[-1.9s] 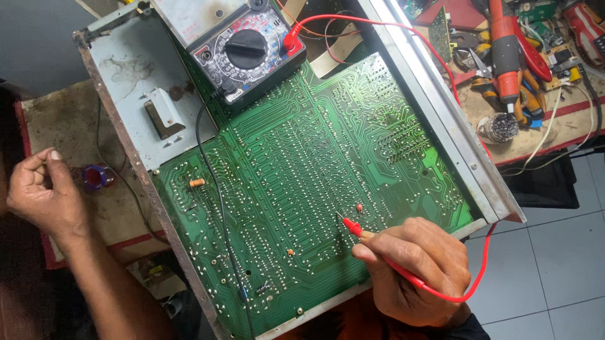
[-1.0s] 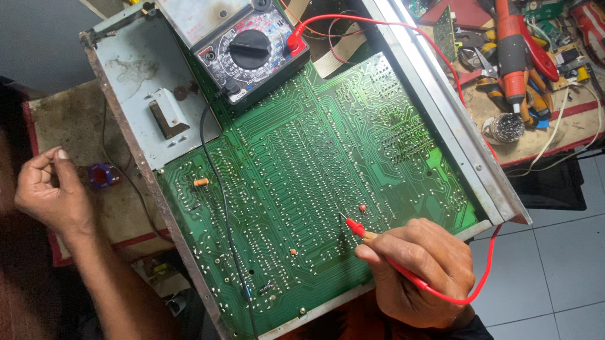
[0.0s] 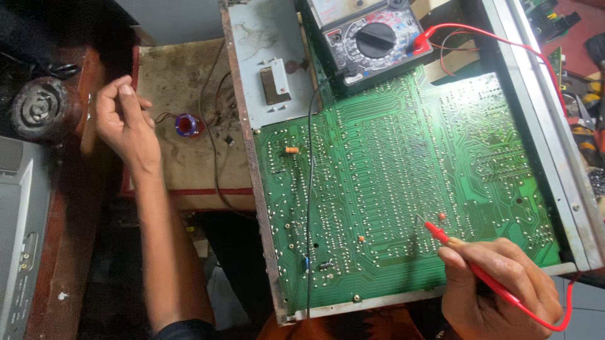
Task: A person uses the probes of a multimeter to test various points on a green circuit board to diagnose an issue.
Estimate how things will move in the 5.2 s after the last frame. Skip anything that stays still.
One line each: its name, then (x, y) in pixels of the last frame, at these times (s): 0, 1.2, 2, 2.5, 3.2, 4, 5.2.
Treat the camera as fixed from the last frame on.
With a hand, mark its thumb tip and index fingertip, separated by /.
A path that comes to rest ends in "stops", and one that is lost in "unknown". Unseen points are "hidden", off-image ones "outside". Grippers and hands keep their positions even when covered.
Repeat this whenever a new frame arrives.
left hand: (123, 87)/(129, 79) (133, 6)/(97, 6) (153, 10)/(132, 2) (152, 13)/(142, 5) (152, 12)/(133, 8) (153, 12)/(136, 3) (150, 13)/(141, 8)
right hand: (448, 243)/(457, 251) (448, 247)/(457, 253) (439, 250)/(450, 255) stops

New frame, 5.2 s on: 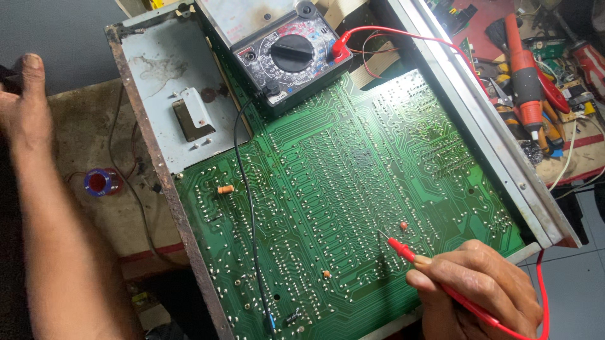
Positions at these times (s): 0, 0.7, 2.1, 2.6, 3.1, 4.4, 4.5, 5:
red multimeter test probe: (427, 266) (434, 269) (445, 275) (446, 275) (446, 277) (434, 263) stops
analog multimeter: (276, 34) (276, 34) (295, 34) (299, 32) outside outside stops
left hand: (32, 58)/(21, 54) outside (296, 135)/(278, 5) (304, 125)/outside (269, 94)/outside (85, 19)/(101, 44) (102, 25)/(95, 63) (114, 30)/(93, 73)
right hand: (408, 264)/(426, 271) (415, 268)/(426, 267) (422, 277)/(428, 273) (423, 277)/(428, 274) (424, 277)/(429, 271) (411, 264)/(429, 268) (411, 264)/(428, 267) (407, 267)/(425, 265)

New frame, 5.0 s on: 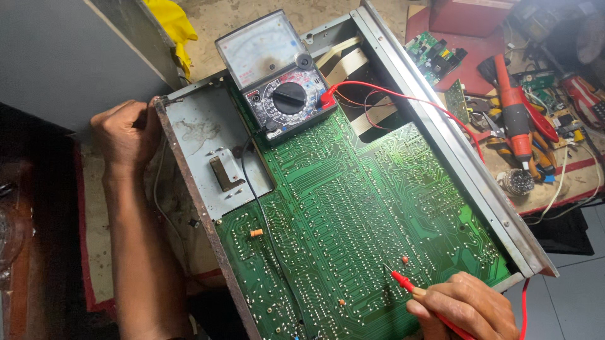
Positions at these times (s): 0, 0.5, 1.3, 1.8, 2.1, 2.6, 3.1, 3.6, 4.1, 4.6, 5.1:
red multimeter test probe: (423, 297) (426, 295) (397, 140) (374, 144) (369, 147) (369, 148) (369, 150) (366, 151) (368, 148) (372, 143) (371, 144)
right hand: (404, 300)/(419, 298) (412, 301)/(420, 294) (390, 141)/(387, 140) (358, 141)/(360, 140) (351, 147)/(351, 145) (347, 151)/(349, 151) (346, 154)/(345, 151) (347, 155)/(344, 152) (346, 152)/(346, 152) (349, 146)/(356, 148) (349, 147)/(355, 150)

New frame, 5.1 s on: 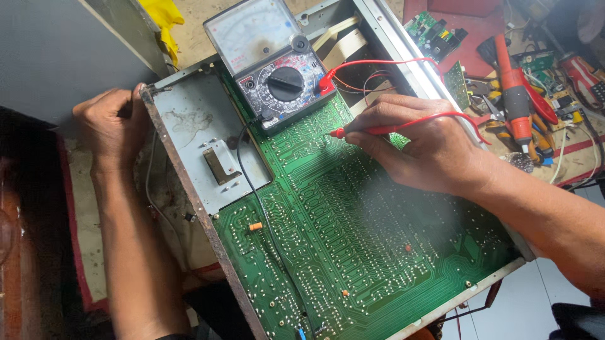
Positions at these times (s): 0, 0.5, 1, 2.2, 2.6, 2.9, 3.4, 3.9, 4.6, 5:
right hand: (349, 134)/(354, 137) (349, 134)/(353, 137) (355, 130)/(359, 129) (350, 145)/(345, 142) stops

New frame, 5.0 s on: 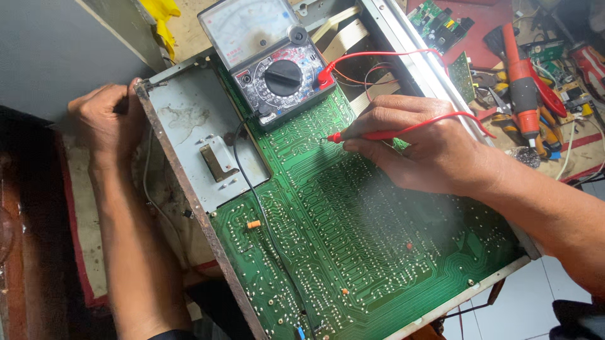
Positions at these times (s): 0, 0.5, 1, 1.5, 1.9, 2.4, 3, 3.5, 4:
red multimeter test probe: (369, 135) (370, 134) (370, 132) (370, 131) (370, 131) (371, 131) (371, 131) (377, 121) (373, 135)
right hand: (350, 141)/(348, 141) (350, 140)/(349, 140) (350, 139)/(349, 138) (350, 138)/(351, 137) (350, 138)/(349, 137) (352, 139)/(350, 137) (351, 139)/(351, 137) (355, 125)/(361, 126) (354, 143)/(353, 139)

